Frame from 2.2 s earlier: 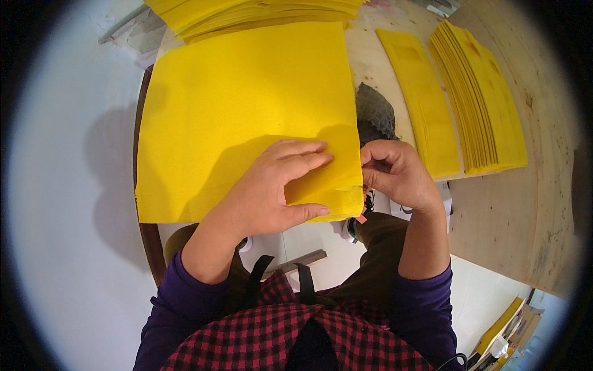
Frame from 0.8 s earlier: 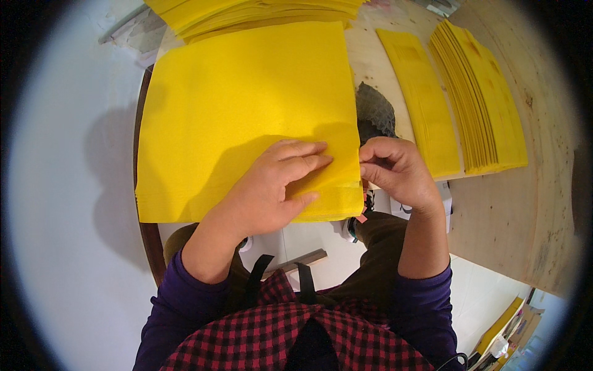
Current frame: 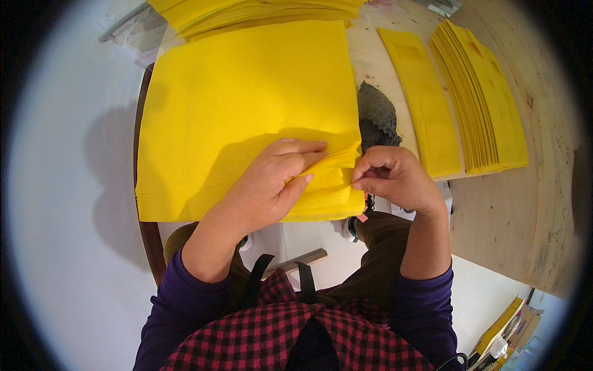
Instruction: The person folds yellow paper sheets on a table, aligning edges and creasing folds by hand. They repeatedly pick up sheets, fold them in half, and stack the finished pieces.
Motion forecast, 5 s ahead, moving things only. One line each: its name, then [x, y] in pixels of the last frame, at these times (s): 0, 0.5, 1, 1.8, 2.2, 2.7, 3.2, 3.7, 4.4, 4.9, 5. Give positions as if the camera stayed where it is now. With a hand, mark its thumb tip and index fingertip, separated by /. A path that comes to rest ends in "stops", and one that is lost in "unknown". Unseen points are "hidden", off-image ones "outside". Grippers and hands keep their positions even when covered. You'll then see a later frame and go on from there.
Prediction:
bunch of yellow paper sheets: [250, 114] [251, 114] [248, 115] [249, 115] [248, 115] [246, 116] [244, 118] [245, 118] [242, 118] [233, 117] [233, 115]
left hand: [307, 177]/[319, 160] [316, 195]/[326, 158] [306, 175]/[320, 158] [308, 174]/[316, 161] [308, 173]/[316, 164] [308, 174]/[316, 166] [308, 175]/[317, 163] [309, 177]/[317, 164] [302, 188]/[329, 159] [272, 191]/[285, 163] [238, 193]/[249, 167]
right hand: [354, 190]/[358, 183] [354, 174]/[357, 171] [371, 169]/[377, 167] [357, 191]/[361, 184] [389, 132]/[392, 120] [388, 138]/[387, 125] [361, 200]/[362, 185] [358, 186]/[361, 182] [361, 182]/[366, 131] [350, 167]/[345, 153] [349, 168]/[346, 153]

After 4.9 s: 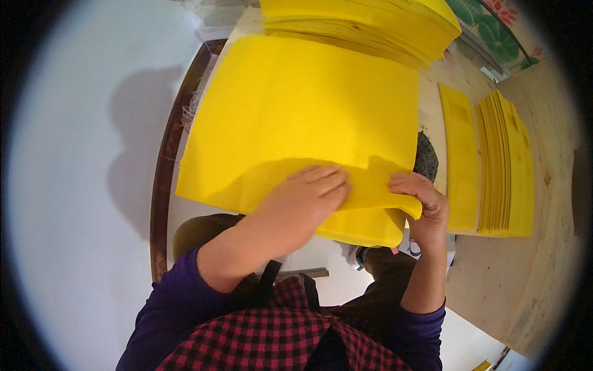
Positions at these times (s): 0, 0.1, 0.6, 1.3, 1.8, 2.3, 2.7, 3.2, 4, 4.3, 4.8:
bunch of yellow paper sheets: [306, 125] [307, 124] [300, 127] [291, 135] [293, 133] [296, 133] [299, 114] [308, 109] [312, 111] [314, 107] [309, 104]
left hand: [324, 206]/[342, 184] [291, 198]/[308, 177] [192, 174]/[208, 162] [199, 158]/[196, 127] [208, 158]/[199, 117] [206, 163]/[209, 133] [207, 140]/[212, 130] [204, 125]/[212, 124] stops
right hand: [392, 203]/[395, 191] [391, 204]/[395, 190] [390, 209]/[394, 199] [387, 221]/[396, 196] [391, 221]/[407, 171] [393, 219]/[396, 189] [403, 186]/[401, 181] [398, 179]/[398, 173] [424, 174]/[425, 168] [417, 177]/[426, 170] [425, 177]/[432, 162]

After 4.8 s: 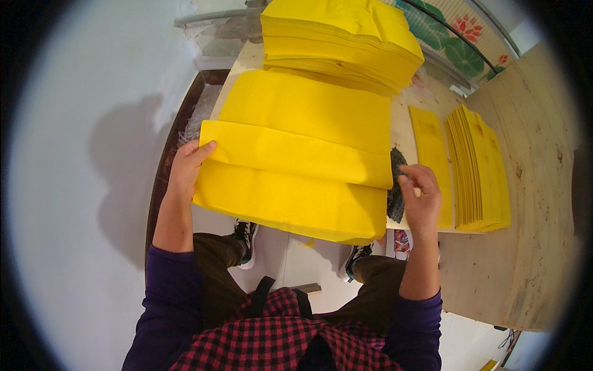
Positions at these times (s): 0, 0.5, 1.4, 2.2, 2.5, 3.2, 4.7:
left hand: [213, 143]/[219, 141] [213, 143]/[219, 142] [193, 129]/[213, 131] [215, 148]/[219, 142] [214, 150]/[218, 142] [214, 149]/[219, 143] [215, 166]/[214, 131]
right hand: [400, 181]/[404, 168] [374, 180]/[377, 162] [359, 193]/[369, 162] [366, 233]/[371, 215] [359, 228]/[363, 200] [369, 239]/[382, 221] [378, 195]/[378, 186]

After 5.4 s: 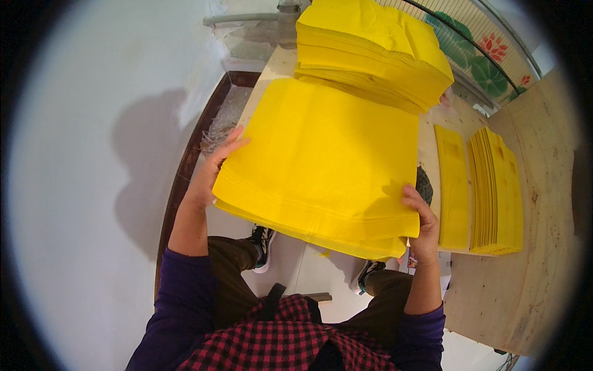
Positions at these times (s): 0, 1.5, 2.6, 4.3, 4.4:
bunch of yellow paper sheets: [326, 156] [332, 146] stops
left hand: [243, 169]/[247, 142] [240, 157]/[232, 164] [202, 125]/[227, 122] [311, 208]/[317, 169] [311, 208]/[317, 169]
right hand: [396, 220]/[402, 201] [405, 196]/[415, 185] [410, 194]/[419, 183] [405, 195]/[417, 181] [405, 195]/[417, 181]

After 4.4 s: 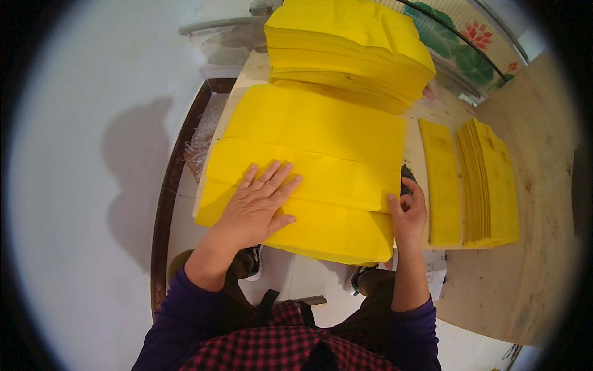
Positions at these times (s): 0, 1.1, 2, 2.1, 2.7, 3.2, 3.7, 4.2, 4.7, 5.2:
left hand: [292, 217]/[295, 177] [295, 210]/[297, 177] [266, 184]/[252, 153] [252, 180]/[236, 151] [309, 180]/[298, 149] [268, 165]/[248, 137] [267, 164]/[249, 137] [296, 187]/[289, 156] [212, 174]/[211, 159] [209, 168]/[221, 166]
right hand: [391, 196]/[403, 181] [397, 195]/[410, 174] [349, 187]/[378, 162] [348, 186]/[378, 161] [344, 185]/[373, 163] [290, 182]/[318, 151] [350, 204]/[379, 178] [334, 211]/[357, 180] [380, 216]/[378, 202] [412, 215]/[396, 211]

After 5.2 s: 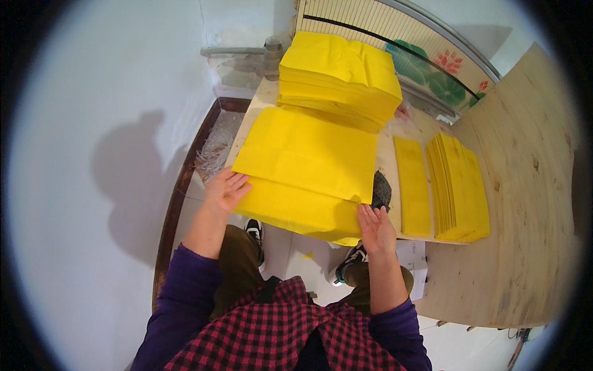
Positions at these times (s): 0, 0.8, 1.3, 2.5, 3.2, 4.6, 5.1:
left hand: [230, 166]/[237, 167] [246, 154]/[246, 146] [244, 158]/[245, 149] [242, 143]/[245, 137] [256, 137]/[262, 129] unknown
right hand: [384, 207]/[373, 207] [372, 187]/[376, 184] [370, 180]/[374, 177] [366, 165]/[366, 162] [362, 179]/[365, 176] [385, 163]/[372, 162] [372, 170]/[369, 165]

